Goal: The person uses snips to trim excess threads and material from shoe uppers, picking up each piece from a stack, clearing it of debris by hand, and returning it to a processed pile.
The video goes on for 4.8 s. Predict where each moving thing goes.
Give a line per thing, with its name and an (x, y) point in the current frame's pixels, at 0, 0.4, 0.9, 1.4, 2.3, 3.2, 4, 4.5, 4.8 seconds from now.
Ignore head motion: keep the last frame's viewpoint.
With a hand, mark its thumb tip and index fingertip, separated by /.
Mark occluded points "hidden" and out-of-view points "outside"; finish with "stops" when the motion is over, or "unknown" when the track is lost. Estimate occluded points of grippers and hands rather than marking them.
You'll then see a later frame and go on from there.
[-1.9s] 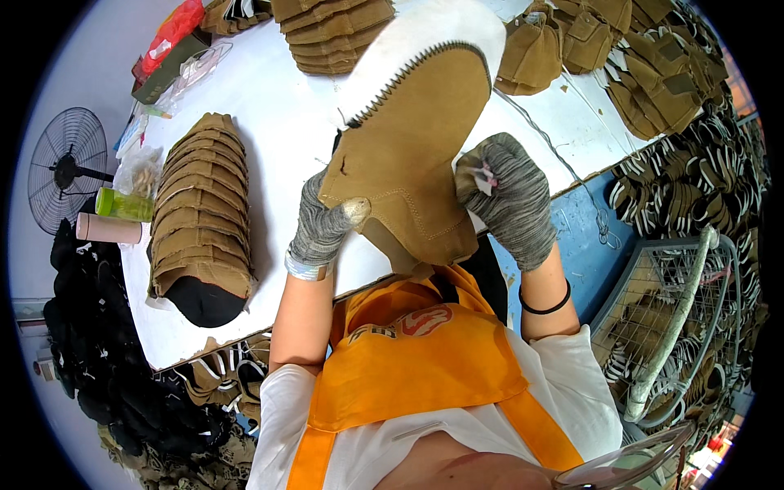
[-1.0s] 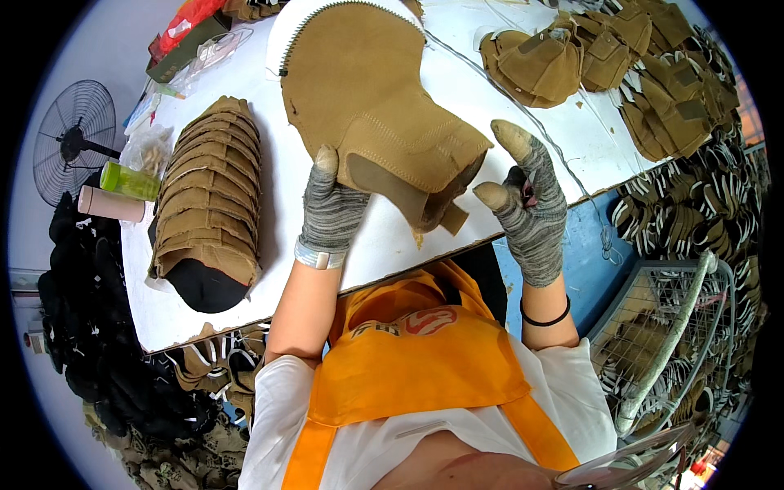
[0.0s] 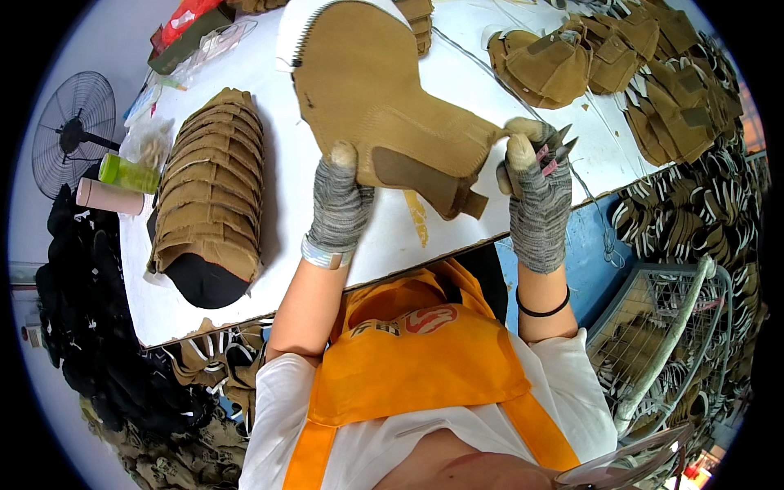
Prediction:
brown suede shoe upper: (382, 108) (365, 103) (360, 105) (364, 102) (372, 114) (337, 169) (327, 181) stops
brown suede shoe upper: hidden hidden hidden hidden hidden outside outside (508, 14) (483, 128)
pink-handled thread snips: (552, 156) (494, 188) (484, 202) (501, 193) (578, 196) (538, 191) hidden hidden (618, 229)
left hand: (339, 146)/(364, 115) (308, 135)/(351, 108) (287, 137)/(344, 110) (299, 137)/(346, 104) (285, 129)/(331, 105) (280, 189)/(314, 165) (335, 222)/(332, 195) (330, 192)/(411, 142) (431, 133)/(460, 124)
right hand: (513, 142)/(508, 130) (462, 182)/(450, 197) (456, 198)/(432, 203) (464, 193)/(455, 189) (539, 182)/(537, 181) (511, 188)/(505, 186) outside (619, 3)/outside (589, 237)/(592, 194)

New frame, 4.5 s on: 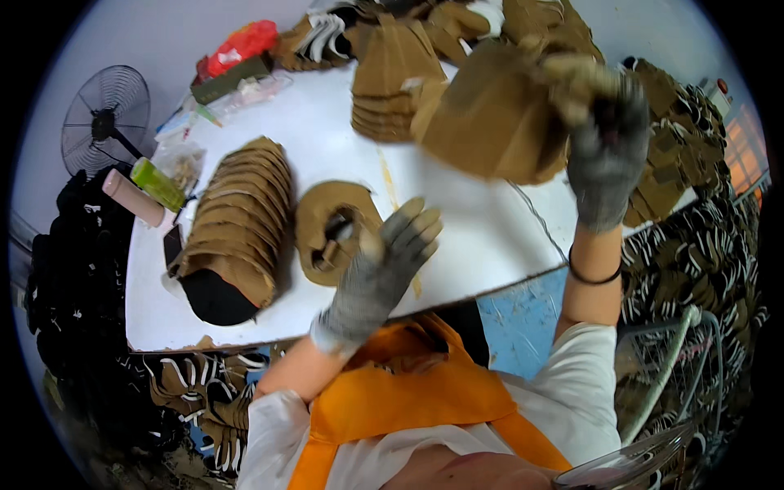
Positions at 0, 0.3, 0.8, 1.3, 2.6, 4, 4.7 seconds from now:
brown suede shoe upper: (496, 116) (476, 202) (469, 204) (448, 204) (432, 192) stops
pink-handled thread snips: hidden (579, 276) (578, 248) (576, 227) hidden hidden (567, 244)
left hand: (361, 230)/(420, 207) (435, 202)/(458, 197) (460, 220)/(466, 202) (444, 217)/(450, 205) (409, 204)/(433, 197) (444, 229)/(435, 211) (449, 224)/(446, 210)
right hand: (563, 105)/(564, 82) (554, 283)/(557, 250) (534, 238)/(538, 227) (548, 218)/(544, 222) (516, 243)/(516, 231) (529, 251)/(530, 232) (550, 232)/(538, 233)

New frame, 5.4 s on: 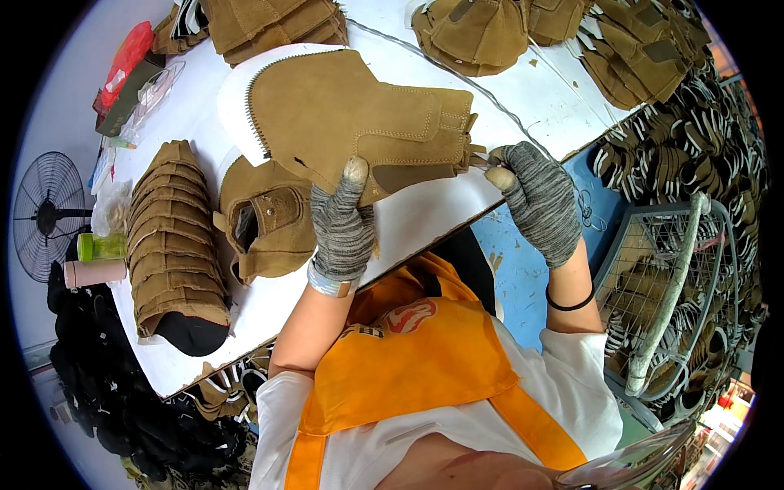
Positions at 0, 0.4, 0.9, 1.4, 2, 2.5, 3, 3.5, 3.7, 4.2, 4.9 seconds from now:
brown suede shoe upper: (349, 122) (358, 128) (362, 128) (364, 126) (371, 131) (370, 135) (397, 149) (391, 146) (385, 141) (376, 132) (406, 112)
pink-handled thread snips: (489, 160) (481, 165) (480, 169) (483, 170) (528, 156) (504, 166) (525, 166) (538, 161) (525, 159) (501, 174) (554, 177)
left hand: (358, 162)/(356, 135) (349, 158)/(358, 136) (349, 158)/(367, 137) (355, 162)/(362, 137) (333, 156)/(370, 134) (326, 154)/(374, 129) (353, 168)/(385, 140) (348, 172)/(376, 136) (361, 183)/(384, 134) (394, 205)/(402, 143) (334, 155)/(369, 126)
right hand: (488, 174)/(498, 160) (479, 181)/(489, 163) (481, 181)/(484, 168) (486, 179)/(489, 176) (510, 170)/(510, 149) (461, 168)/(476, 129) (485, 147)/(492, 123) (499, 151)/(509, 115) (485, 162)/(506, 116) (461, 187)/(474, 127) (483, 179)/(515, 134)

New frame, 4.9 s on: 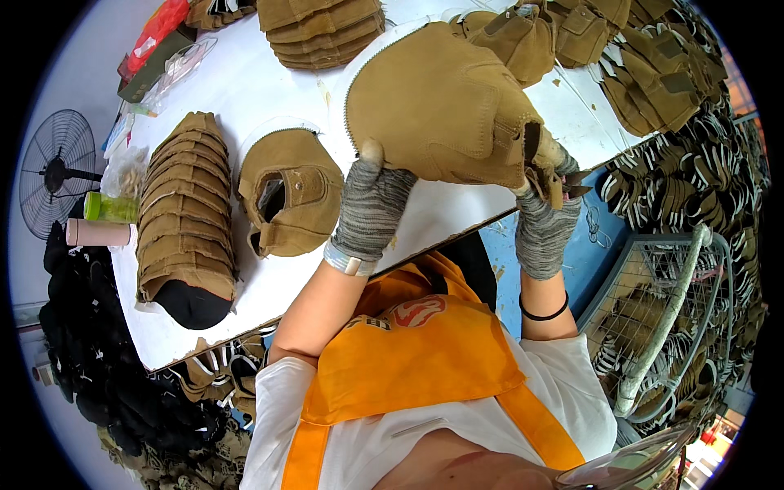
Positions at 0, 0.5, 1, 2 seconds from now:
brown suede shoe upper: (441, 110) (432, 137) (432, 136) (435, 151)
pink-handled thread snips: (571, 186) hidden hidden (534, 150)
left hand: (368, 141)/(402, 120) (374, 142)/(424, 134) (373, 141)/(422, 129) (382, 172)/(418, 136)
right hand: (506, 181)/(538, 144) (449, 228)/(455, 201) (445, 229)/(457, 199) (525, 151)/(494, 141)

